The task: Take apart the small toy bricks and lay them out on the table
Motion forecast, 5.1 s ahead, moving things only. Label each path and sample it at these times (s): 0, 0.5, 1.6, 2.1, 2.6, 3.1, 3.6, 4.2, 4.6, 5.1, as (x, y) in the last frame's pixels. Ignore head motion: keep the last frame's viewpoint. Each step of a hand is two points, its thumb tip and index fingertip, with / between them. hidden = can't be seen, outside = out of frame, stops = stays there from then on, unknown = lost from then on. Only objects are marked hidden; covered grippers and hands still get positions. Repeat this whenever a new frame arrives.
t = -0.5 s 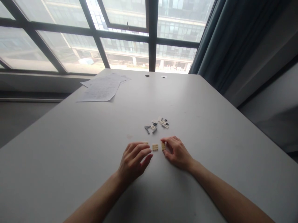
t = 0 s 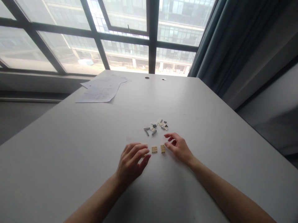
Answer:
long gray toy brick: (154, 132) (155, 132) (153, 154) (164, 144) (166, 147) stops
left hand: (148, 155)/(149, 154) (148, 155)/(149, 154) (152, 159)/(153, 151) (154, 161)/(156, 150) (161, 168)/(163, 150) (160, 166)/(162, 151) (151, 154)/(151, 142) (137, 145)/(136, 141) (138, 145)/(137, 142) (140, 147)/(140, 144)
right hand: (166, 143)/(164, 137) (157, 132)/(153, 133) (153, 160)/(156, 152) (163, 151)/(163, 142) (164, 152)/(165, 144) (163, 153)/(164, 144) (166, 150)/(166, 141) (168, 134)/(165, 130) (164, 129)/(162, 129) (164, 132)/(162, 133)

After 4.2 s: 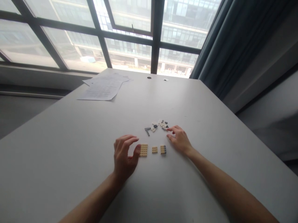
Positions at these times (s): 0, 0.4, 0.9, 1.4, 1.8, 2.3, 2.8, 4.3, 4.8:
long gray toy brick: (148, 133) (148, 133) (148, 133) (148, 133) (148, 133) (148, 133) (148, 132) (160, 170) (174, 148)
left hand: (138, 145)/(138, 141) (139, 145)/(139, 142) (141, 146)/(141, 143) (140, 145)/(140, 143) (141, 146)/(141, 144) (141, 146)/(142, 144) (141, 146)/(142, 144) (153, 170)/(156, 170) (156, 168)/(156, 163)
right hand: (169, 135)/(166, 131) (165, 129)/(162, 129) (165, 133)/(163, 133) (170, 131)/(166, 130) (170, 131)/(168, 131) (167, 133)/(163, 131) (148, 132)/(149, 133) (161, 182)/(156, 167) (172, 154)/(173, 147)

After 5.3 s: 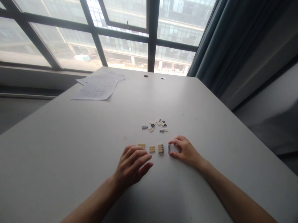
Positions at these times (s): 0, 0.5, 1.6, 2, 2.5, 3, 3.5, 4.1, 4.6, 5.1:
long gray toy brick: (145, 128) (145, 128) (145, 128) (164, 146) (167, 149) (169, 156) (175, 148) (173, 148) stops
left hand: (150, 163)/(151, 159) (144, 155)/(146, 153) (143, 127)/(143, 127) (161, 147)/(162, 146) (163, 152)/(164, 154) (163, 160)/(169, 160) (170, 166)/(169, 150) stops
right hand: (170, 153)/(169, 145) (168, 153)/(169, 146) (170, 148)/(169, 144) (170, 147)/(166, 147) (169, 151)/(170, 148) (171, 158)/(172, 154) (179, 148)/(173, 148) (178, 146)/(174, 144) (174, 150)/(170, 148) (171, 153)/(167, 146)

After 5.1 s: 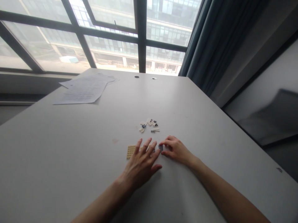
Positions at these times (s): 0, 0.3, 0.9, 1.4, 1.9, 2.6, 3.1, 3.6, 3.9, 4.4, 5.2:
long white toy brick: (157, 131) (157, 131) (157, 131) (157, 131) (161, 131) (155, 154) (155, 155) (156, 154) (155, 155) (168, 144) (166, 147)
left hand: (162, 166)/(161, 151) (162, 165)/(161, 151) (143, 145)/(143, 138) (125, 135)/(126, 134) (125, 137)/(127, 136) (150, 155)/(153, 152) (148, 159)/(152, 159) (149, 159)/(152, 157) (149, 157)/(152, 154) (163, 175)/(163, 154) (163, 175)/(164, 157)
right hand: (163, 153)/(159, 146) (161, 152)/(159, 146) (165, 144)/(163, 136) (163, 135)/(161, 129) (162, 132)/(163, 133) (157, 156)/(158, 153) (158, 157)/(160, 159) (159, 156)/(162, 149) (160, 157)/(160, 154) (171, 143)/(168, 142) (170, 150)/(165, 148)

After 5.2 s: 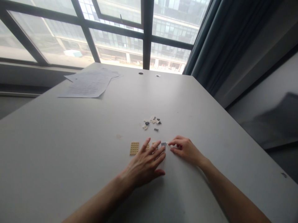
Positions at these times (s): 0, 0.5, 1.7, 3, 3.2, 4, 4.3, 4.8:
short gray toy brick: (156, 130) (156, 130) (156, 130) (149, 144) (150, 145) (168, 156) (165, 157) (164, 159)
left hand: (166, 173)/(166, 155) (165, 172)/(167, 155) (153, 151)/(153, 147) (147, 145)/(148, 143) (147, 146)/(147, 145) (154, 157)/(156, 157) stops
right hand: (173, 148)/(168, 146) (169, 150)/(168, 149) (173, 142)/(171, 141) (150, 142)/(149, 148) (151, 143)/(150, 148) (170, 159)/(168, 159) (167, 160)/(167, 159) (167, 162)/(168, 164)

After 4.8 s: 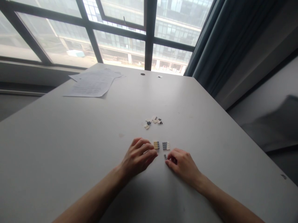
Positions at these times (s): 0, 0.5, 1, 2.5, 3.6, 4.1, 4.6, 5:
tiny gray toy brick: (156, 118) (156, 118) (156, 118) (157, 148) (165, 150) (165, 155) stops
left hand: (155, 154)/(157, 155) (155, 154)/(157, 154) (154, 153)/(156, 150) (155, 152)/(158, 151) (160, 156)/(159, 160) (162, 163)/(163, 164) (162, 162)/(164, 162) (161, 162)/(165, 161)
right hand: (168, 161)/(169, 163) (167, 156)/(168, 158) (158, 120)/(157, 115) (157, 150)/(159, 149) (167, 151)/(165, 150) (168, 159)/(163, 159) (169, 158)/(165, 158) (169, 158)/(165, 158)

